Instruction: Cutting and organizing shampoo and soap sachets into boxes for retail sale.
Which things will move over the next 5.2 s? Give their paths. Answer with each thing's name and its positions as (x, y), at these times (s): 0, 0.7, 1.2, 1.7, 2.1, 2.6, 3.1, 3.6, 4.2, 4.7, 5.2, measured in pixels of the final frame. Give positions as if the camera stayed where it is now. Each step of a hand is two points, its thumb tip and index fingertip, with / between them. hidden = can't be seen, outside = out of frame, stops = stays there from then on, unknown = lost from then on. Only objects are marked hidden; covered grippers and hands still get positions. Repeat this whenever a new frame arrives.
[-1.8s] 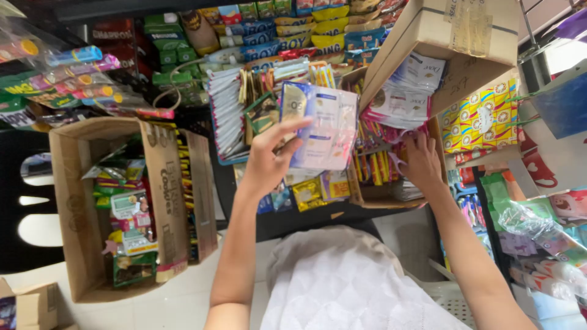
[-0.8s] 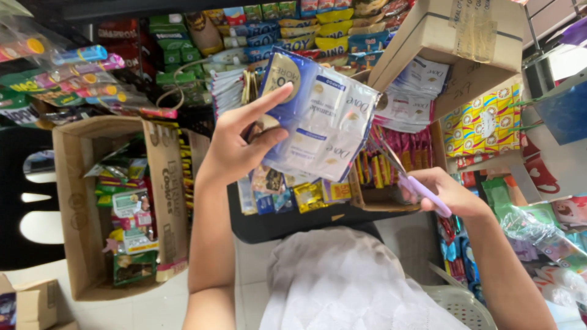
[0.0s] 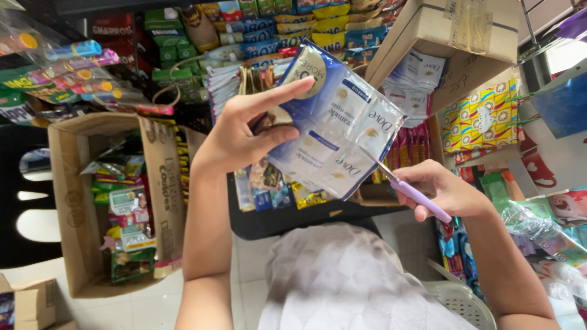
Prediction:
purple-handled scissors: (400, 183) (398, 184) (392, 183) (390, 187) (387, 185) (383, 186) (382, 186) (383, 193) (375, 182) (375, 184) (374, 189)
strip of blue-and-white Dove sachets: (330, 121) (329, 124) (329, 125) (342, 132) (337, 133) (342, 139) (340, 143) (337, 144) (344, 155) (348, 164) (348, 176)
left hand: (298, 136)/(306, 82) (295, 140)/(306, 84) (296, 142)/(307, 85) (311, 150)/(324, 99) (308, 152)/(326, 95) (314, 155)/(328, 102) (318, 158)/(338, 101) (317, 159)/(337, 101) (324, 175)/(350, 103) (331, 179)/(358, 111) (336, 188)/(364, 128)
right hand: (422, 222)/(403, 200) (415, 221)/(410, 202) (408, 218)/(412, 204) (407, 219)/(392, 199) (400, 218)/(402, 203) (393, 217)/(392, 203) (390, 212)/(374, 185) (383, 212)/(374, 195) (385, 214)/(376, 193) (390, 217)/(375, 195) (392, 218)/(379, 202)

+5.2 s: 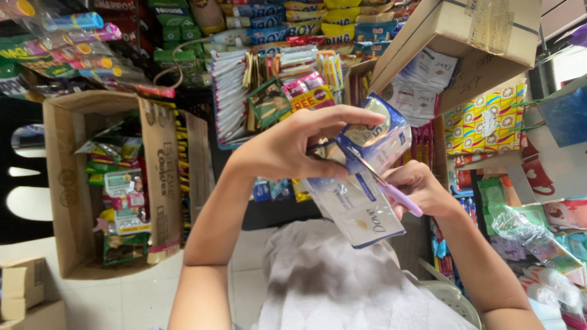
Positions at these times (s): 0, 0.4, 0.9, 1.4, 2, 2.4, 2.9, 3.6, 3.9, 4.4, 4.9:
purple-handled scissors: (384, 184) (386, 182) (386, 183) (389, 182) (386, 176) (381, 173) (382, 168) (415, 134) stops
strip of blue-and-white Dove sachets: (358, 169) (362, 168) (364, 169) (367, 172) (367, 173) (365, 174) (361, 193) (366, 178) (386, 176) (364, 187) (366, 188)
cut blue-and-white Dove sachet: hidden hidden hidden hidden hidden hidden (387, 136) (372, 119) (421, 93) (420, 66) (433, 62)
left hand: (344, 181)/(379, 119) (345, 179)/(380, 119) (348, 180)/(380, 119) (354, 181)/(387, 119) (355, 180)/(385, 121) (352, 178)/(380, 119) (354, 182)/(379, 131) (355, 168)/(364, 115) (375, 170)/(382, 107) (353, 177)/(346, 120) (354, 177)/(346, 121)
right hand: (396, 215)/(382, 198) (393, 209)/(380, 192) (389, 204)/(375, 186) (388, 207)/(373, 189) (384, 198)/(375, 186) (379, 194)/(385, 191) (375, 191)/(389, 191) (377, 151)/(389, 115) (425, 114)/(427, 90) (407, 83)/(416, 47) (388, 78)/(407, 46)

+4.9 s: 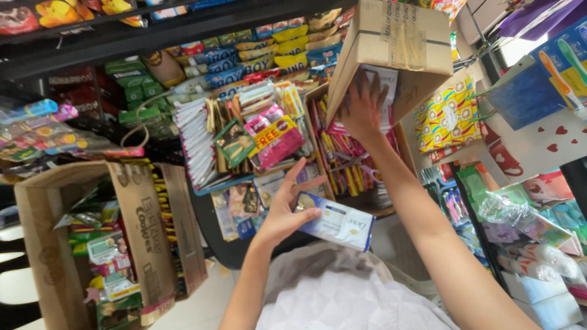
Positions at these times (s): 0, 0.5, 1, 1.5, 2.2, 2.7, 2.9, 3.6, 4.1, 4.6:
purple-handled scissors: (360, 163) (360, 163) (360, 163) (356, 176) (315, 258) (311, 255) (311, 251) (309, 253) (305, 258) (307, 253)
strip of blue-and-white Dove sachets: (335, 221) (320, 209) (306, 205) (273, 178) (263, 175) (261, 178) (260, 180) (260, 187) (266, 194) (265, 195)
cut blue-and-white Dove sachet: (376, 84) (370, 95) stops
left hand: (320, 213)/(302, 160) (311, 208)/(289, 153) (291, 195)/(287, 189) (263, 184)/(239, 145) (234, 184)/(226, 142) (236, 188)/(231, 143) (235, 190)/(229, 145) (236, 196)/(228, 154) (245, 202)/(243, 160) (247, 202)/(243, 161)
right hand: (341, 105)/(350, 74) (339, 198)/(328, 188) (371, 157)/(366, 149) (377, 176)/(375, 167) (382, 263)/(361, 231) (373, 264)/(367, 230) (365, 261)/(373, 232) (361, 262)/(371, 237) (363, 263)/(367, 238) (352, 260)/(365, 236)

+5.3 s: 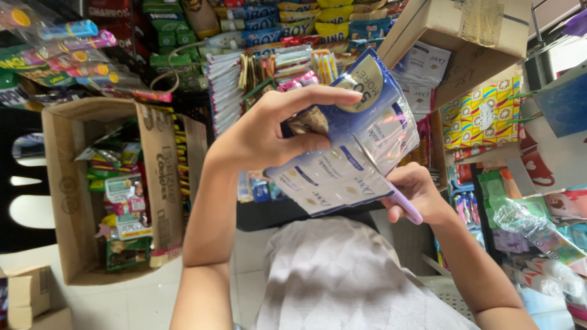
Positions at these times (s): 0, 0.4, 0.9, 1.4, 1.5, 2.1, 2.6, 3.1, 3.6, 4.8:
purple-handled scissors: (394, 193) (394, 196) (384, 186) (385, 186) (385, 186) (390, 186) (387, 182) (382, 184) (383, 173) (440, 110)
strip of blue-and-white Dove sachets: (347, 142) (345, 142) (342, 161) (338, 164) (339, 164) (343, 182) (341, 183) (328, 194) (336, 199) (362, 184)
cut blue-and-white Dove sachet: hidden hidden hidden hidden hidden hidden hidden (388, 134) (398, 141) (429, 52)
left hand: (325, 145)/(354, 98) (329, 147)/(351, 100) (331, 167)/(365, 108) (334, 170)/(368, 108) (333, 172)/(370, 109) (352, 186)/(388, 131) (352, 182)/(388, 129) (347, 182)/(384, 127) (357, 189)/(390, 138) (372, 161)/(373, 103)
right hand: (394, 222)/(394, 206) (386, 220)/(386, 204) (394, 222)/(368, 194) (388, 223)/(373, 199) (386, 224)/(373, 200) (412, 222)/(380, 204) (399, 218)/(390, 205) (385, 216)/(387, 206) (385, 208)/(376, 199) (437, 73)/(449, 37)

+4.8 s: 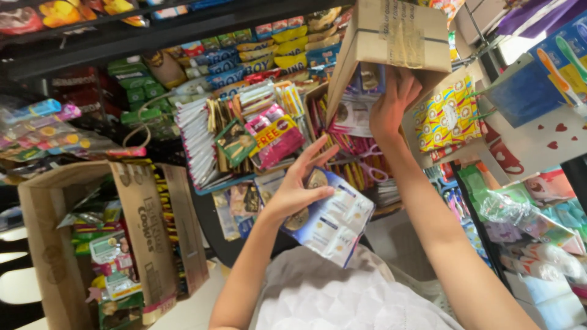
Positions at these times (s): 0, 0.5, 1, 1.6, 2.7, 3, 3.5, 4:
purple-handled scissors: (361, 160) (361, 160) (361, 160) (361, 160) (356, 163) (319, 220) (293, 225) (297, 222)
strip of blue-and-white Dove sachets: (328, 216) (307, 223) (309, 215) (304, 146) (230, 139) (231, 128) (251, 133) (254, 133)
cut blue-and-white Dove sachet: (371, 81) (365, 82) (367, 79) (359, 100) stops
left hand: (333, 193)/(325, 137) (307, 199)/(291, 150) (304, 194)/(283, 150) (268, 163)/(264, 142) (255, 164)/(201, 133) (260, 164)/(181, 135) (277, 172)/(197, 137) (280, 173)/(202, 143)
right hand: (387, 95)/(388, 64) (345, 89)/(352, 65) (355, 87)/(364, 63) (328, 150)/(324, 144) (380, 169)/(383, 161) (360, 239)/(344, 213) (338, 239)/(335, 217) (333, 238)/(340, 222)

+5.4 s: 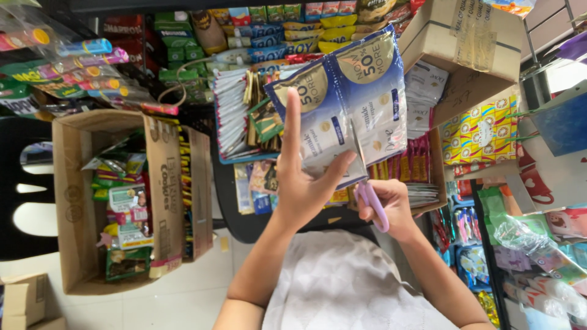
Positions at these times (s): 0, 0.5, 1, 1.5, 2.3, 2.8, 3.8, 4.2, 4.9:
purple-handled scissors: (364, 180) (371, 187) (373, 180) (381, 174) (386, 177) (385, 176) (367, 180) (371, 181) (382, 151)
strip of blue-and-white Dove sachets: (339, 105) (348, 116) (350, 119) (364, 131) (360, 146) (358, 149) (338, 166) (348, 170) (305, 167)
left hand: (349, 155)/(290, 100) (358, 163)/(303, 104) (359, 167)/(303, 104) (367, 175)/(321, 119) (370, 186)/(334, 128) (367, 186)/(337, 130) (342, 193)/(303, 117) (343, 167)/(351, 156) (291, 155)/(305, 150)
right hand: (359, 217)/(367, 210) (363, 212)/(360, 202) (364, 211)/(367, 201) (371, 207)/(363, 186) (387, 213)/(371, 196) (382, 210)/(369, 194) (377, 220)/(366, 210) (371, 217)/(373, 209) (386, 160)/(394, 153)

